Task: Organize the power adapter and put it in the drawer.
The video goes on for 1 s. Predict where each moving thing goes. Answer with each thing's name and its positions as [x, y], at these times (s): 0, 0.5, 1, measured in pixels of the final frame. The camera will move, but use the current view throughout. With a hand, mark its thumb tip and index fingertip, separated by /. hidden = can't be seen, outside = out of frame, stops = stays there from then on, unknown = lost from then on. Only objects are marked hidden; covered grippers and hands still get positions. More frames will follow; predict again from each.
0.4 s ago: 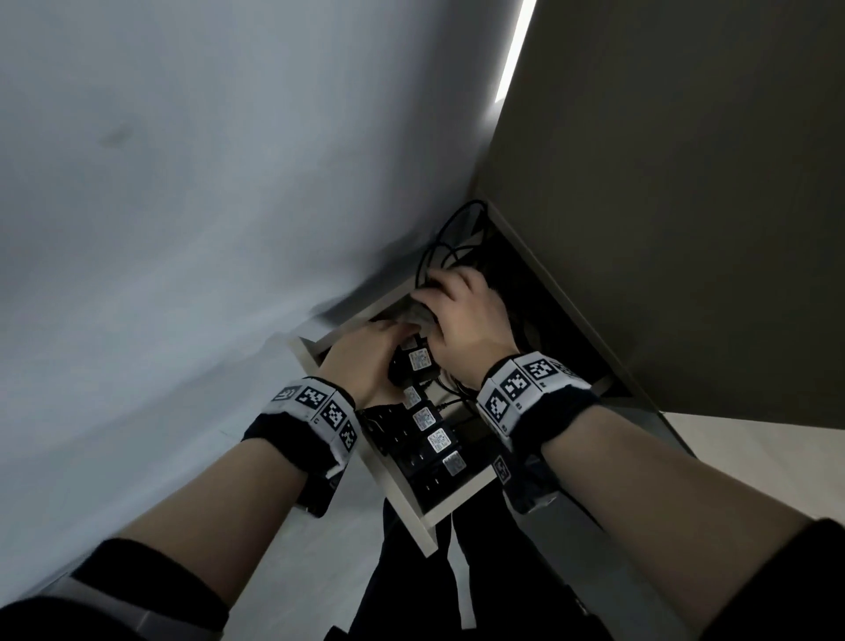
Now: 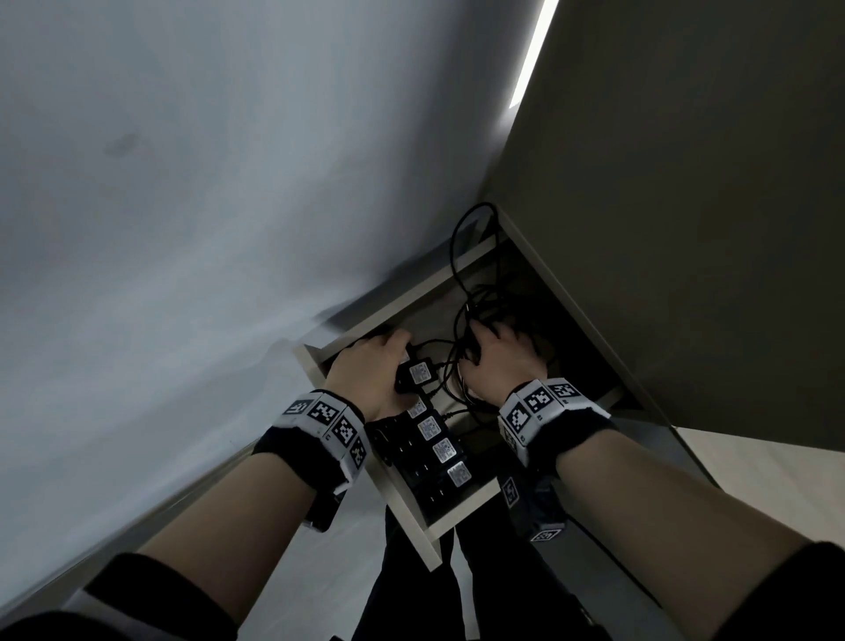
black power adapter with cable: [415, 374] [397, 352] [387, 359]
left hand: [416, 394]/[410, 340] [388, 388]/[421, 341] [363, 349]/[363, 351]
right hand: [465, 358]/[470, 318] [480, 346]/[498, 335] [468, 332]/[459, 324]

